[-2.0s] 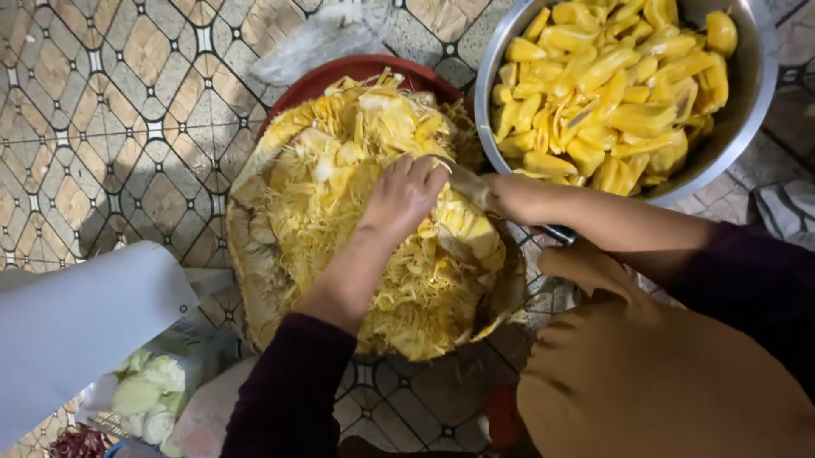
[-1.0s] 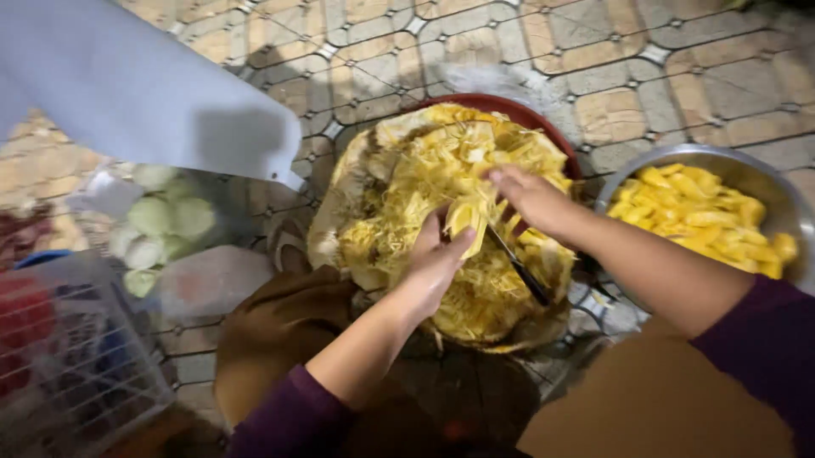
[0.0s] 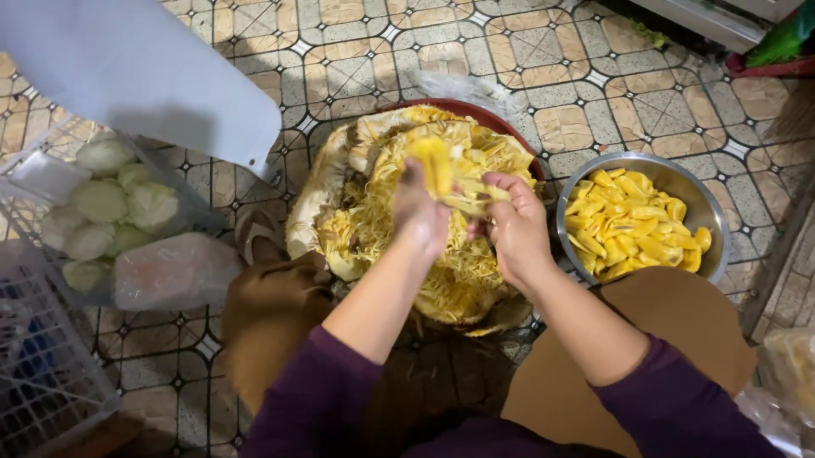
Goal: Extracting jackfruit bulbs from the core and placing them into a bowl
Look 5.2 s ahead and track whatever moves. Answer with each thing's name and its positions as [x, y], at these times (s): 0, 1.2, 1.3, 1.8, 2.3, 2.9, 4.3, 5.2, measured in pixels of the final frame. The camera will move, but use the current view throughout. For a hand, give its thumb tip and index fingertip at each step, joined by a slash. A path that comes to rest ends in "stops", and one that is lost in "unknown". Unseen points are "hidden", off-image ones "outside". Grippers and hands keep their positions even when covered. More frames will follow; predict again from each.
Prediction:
yellow jackfruit bulb: [433, 165] [488, 184] [487, 186] [471, 164] [481, 175] [485, 180] [487, 191] [506, 192]
yellow jackfruit bulb: hidden hidden hidden [483, 209] [487, 225] [472, 258] [461, 258] hidden
left hand: [400, 155]/[428, 158] [497, 189]/[480, 174] [495, 198]/[479, 175] [460, 165]/[475, 168] [466, 165]/[476, 177] [495, 184]/[491, 192] [484, 198]/[490, 195] [499, 202]/[500, 200]
right hand: [495, 202]/[487, 178] [496, 183]/[490, 159] [499, 184]/[495, 166] [497, 175]/[496, 172] [492, 176]/[486, 166] [511, 174]/[502, 186] [507, 187]/[497, 162] [515, 202]/[510, 190]

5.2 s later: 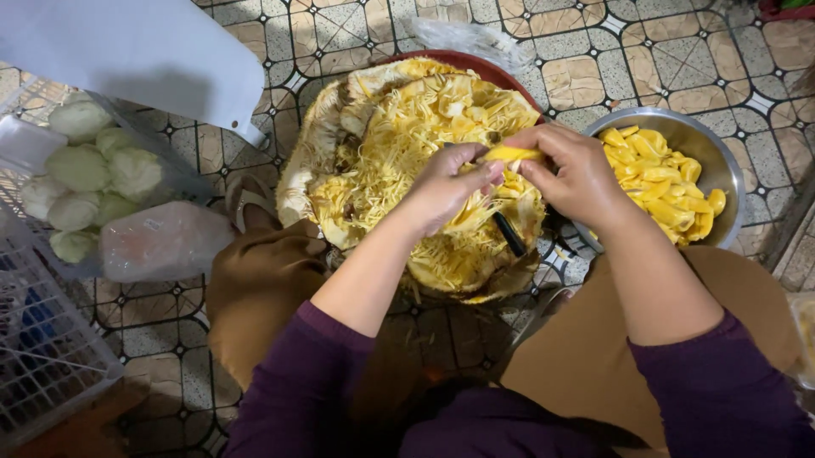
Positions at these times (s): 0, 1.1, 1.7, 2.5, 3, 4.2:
yellow jackfruit bulb: [509, 155] [514, 197] [473, 181] [478, 150] [488, 154] hidden
left hand: [501, 166]/[502, 164] [477, 202]/[469, 208] [480, 131]/[467, 119] [486, 161]/[463, 144] [490, 163]/[479, 138] [485, 147]/[474, 182]
right hand: [518, 166]/[513, 152] [537, 202]/[524, 199] [491, 177]/[498, 159] [503, 170]/[507, 164] [536, 140]/[523, 138] [493, 170]/[488, 168]

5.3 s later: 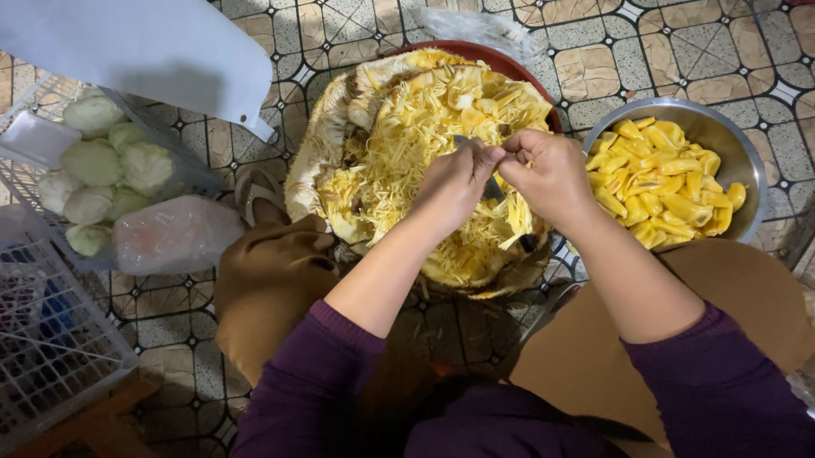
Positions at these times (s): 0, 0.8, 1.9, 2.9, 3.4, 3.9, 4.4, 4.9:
yellow jackfruit bulb: hidden [484, 161] [492, 149] [478, 146] [480, 160] [485, 162] [490, 168] [491, 152]
left hand: [498, 146]/[488, 179] [509, 152]/[495, 154] [504, 166]/[498, 158] [499, 154]/[492, 151] [474, 119]/[495, 164] [518, 197]/[477, 162] [521, 191]/[467, 143] [498, 183]/[474, 150]
right hand: [496, 154]/[495, 153] [562, 133]/[544, 138] [542, 132]/[529, 122] [511, 144]/[517, 142] [498, 143]/[491, 131] [504, 135]/[496, 141] [499, 154]/[499, 150] [512, 139]/[512, 150]

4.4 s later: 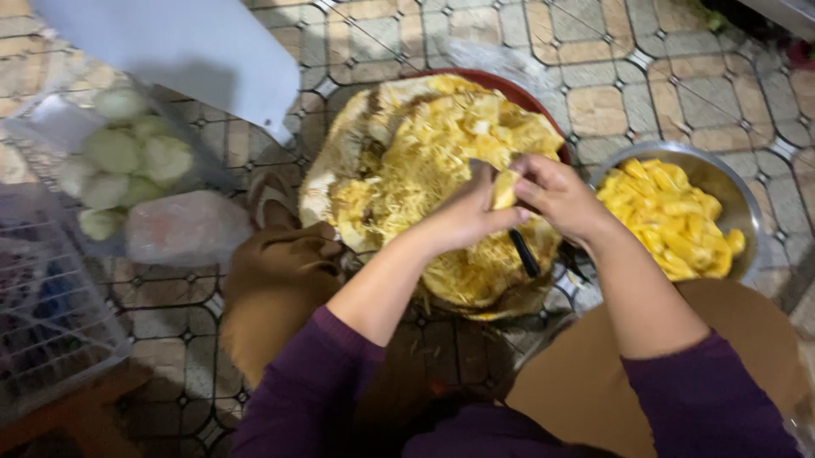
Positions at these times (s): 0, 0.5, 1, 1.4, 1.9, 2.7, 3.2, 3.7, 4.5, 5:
yellow jackfruit bulb: [506, 190] [506, 174] [494, 167] [507, 168] [496, 165] [494, 143] [494, 158] [513, 179] [525, 170] [675, 171]
left hand: [536, 213]/[486, 164] [516, 203]/[494, 171] [497, 143]/[507, 150] [498, 156]/[501, 179] [514, 174]/[494, 196] [489, 147]/[493, 160] [509, 173]/[492, 176] [515, 192]/[510, 192] [509, 192]/[494, 183] [494, 194]/[494, 162]
right hand: [514, 177]/[513, 173] [525, 164]/[525, 175] [515, 174]/[525, 174] [509, 167]/[509, 163] [522, 166]/[515, 174] [533, 147]/[532, 148] [519, 144]/[509, 147] [533, 152]/[531, 164] [526, 177]/[528, 159] [679, 185]/[671, 171]

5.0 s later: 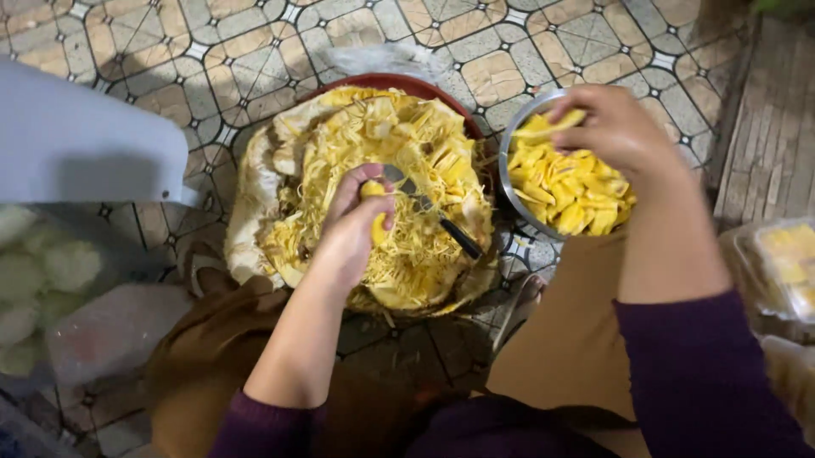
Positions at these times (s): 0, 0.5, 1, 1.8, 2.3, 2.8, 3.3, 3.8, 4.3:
black-handled knife: [433, 212] [433, 212] [433, 212] [419, 211] [399, 194] stops
yellow jackfruit bulb: [377, 210] [399, 188] [580, 138] hidden hidden hidden hidden hidden hidden
left hand: [391, 202]/[381, 171] [407, 189]/[397, 156] [372, 176]/[377, 169] [437, 229]/[443, 227] [451, 174]/[451, 149] [430, 148]/[430, 155] [469, 181]/[480, 162] [455, 162]/[456, 161] [442, 153]/[450, 146]
right hand: [557, 138]/[547, 126] [414, 209]/[410, 189] [546, 168]/[554, 145] [449, 159]/[468, 153] [466, 161]/[476, 154] [478, 175]/[478, 158] [483, 163]/[484, 161] [449, 184]/[451, 179] [454, 180]/[459, 181]

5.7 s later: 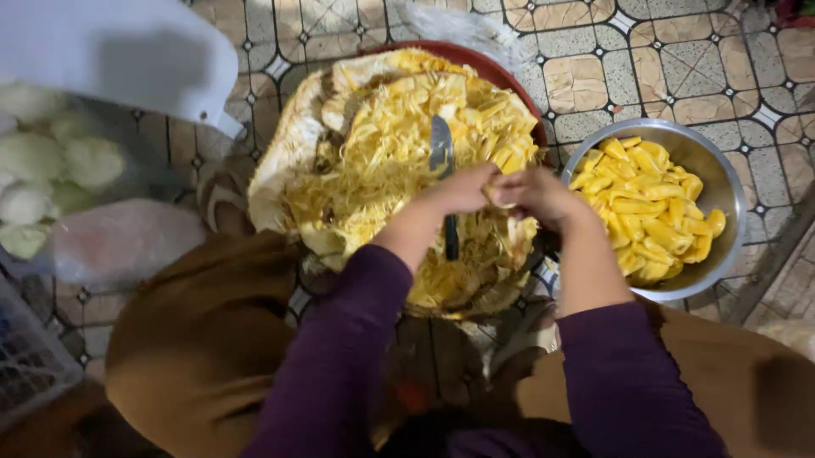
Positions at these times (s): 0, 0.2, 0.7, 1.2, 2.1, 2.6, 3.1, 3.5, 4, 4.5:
yellow jackfruit bulb: [503, 193] [532, 161] [508, 171] [622, 167] hidden hidden hidden hidden hidden hidden
yellow jackfruit bulb: hidden [461, 173] [465, 166] [442, 189] [417, 209] [511, 183] hidden hidden hidden hidden
left hand: [489, 205]/[499, 186] [479, 155]/[488, 155] [488, 181]/[476, 174] [434, 165]/[459, 155] [410, 181]/[426, 185] [517, 162]/[513, 155] [497, 168]/[511, 142] [490, 171]/[487, 159] [522, 166]/[509, 167] [496, 168]/[487, 166]
right hand: [493, 191]/[496, 187] [527, 150]/[521, 146] [484, 203]/[485, 157] [604, 174]/[609, 166] [514, 175]/[509, 162] [539, 166]/[548, 147] [526, 170]/[521, 150] [513, 165]/[521, 155] [517, 181]/[516, 161] [533, 175]/[535, 172]

